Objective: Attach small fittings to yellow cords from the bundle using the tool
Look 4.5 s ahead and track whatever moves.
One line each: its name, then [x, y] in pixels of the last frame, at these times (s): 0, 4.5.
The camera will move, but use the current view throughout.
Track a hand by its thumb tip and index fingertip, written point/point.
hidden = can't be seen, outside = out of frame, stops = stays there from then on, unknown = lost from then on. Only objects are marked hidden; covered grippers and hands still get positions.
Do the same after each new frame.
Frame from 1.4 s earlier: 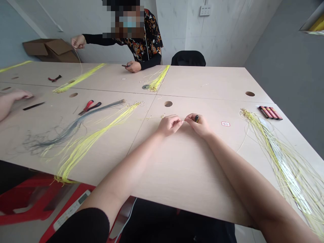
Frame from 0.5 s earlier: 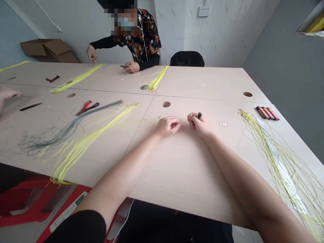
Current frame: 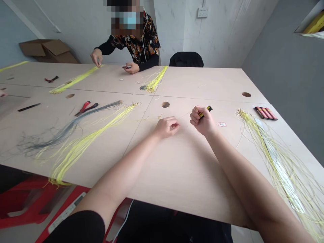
black and yellow lighter-like tool: [205, 113] [312, 94]
single thin yellow cord: [239, 140] [226, 166]
right hand: [196, 108]/[198, 113] [291, 105]/[287, 112]

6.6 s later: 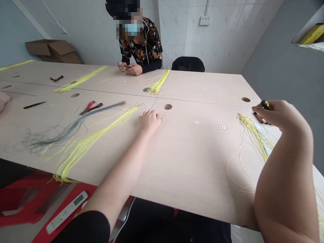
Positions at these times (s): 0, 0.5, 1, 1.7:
black and yellow lighter-like tool: [266, 105] hidden hidden [281, 103]

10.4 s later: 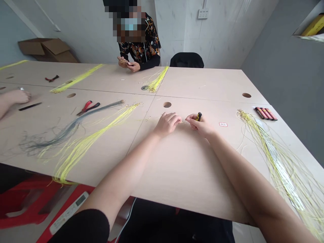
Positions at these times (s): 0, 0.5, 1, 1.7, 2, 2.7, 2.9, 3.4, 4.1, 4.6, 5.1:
black and yellow lighter-like tool: [199, 117] [197, 119] [194, 120] stops
left hand: [180, 120]/[178, 123] [181, 123]/[181, 125] [179, 125]/[180, 127] [180, 123]/[180, 125] [181, 124]/[179, 126] [181, 124]/[176, 121] [181, 125]/[177, 125] [183, 126]/[178, 129] stops
right hand: [186, 119]/[188, 121] [186, 123]/[186, 126] [185, 128]/[184, 129] [184, 127]/[186, 130] [184, 126]/[187, 128] [184, 123]/[187, 125] [184, 122]/[187, 125] [184, 122]/[185, 125] stops

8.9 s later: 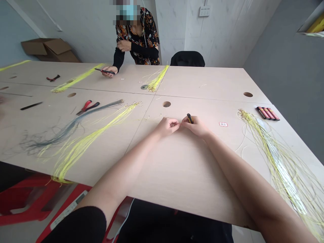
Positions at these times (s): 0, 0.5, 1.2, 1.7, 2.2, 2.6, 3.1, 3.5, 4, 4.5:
black and yellow lighter-like tool: [190, 119] [190, 118] [191, 118] [192, 117] [192, 117] [194, 117] [189, 124] [185, 127] stops
left hand: [180, 126]/[176, 130] [180, 126]/[176, 130] [180, 125]/[176, 129] [179, 125]/[176, 129] [180, 125]/[176, 129] [178, 121]/[175, 126] [177, 119]/[174, 124] [176, 116]/[173, 122] [178, 118]/[176, 123] [178, 118]/[176, 123]
right hand: [182, 124]/[183, 126] [183, 124]/[183, 126] [183, 123]/[184, 126] [184, 123]/[185, 125] [186, 123]/[184, 124] [184, 121]/[186, 123] [185, 118]/[187, 126] [177, 122]/[186, 129] [178, 122]/[186, 129] [179, 121]/[187, 128]

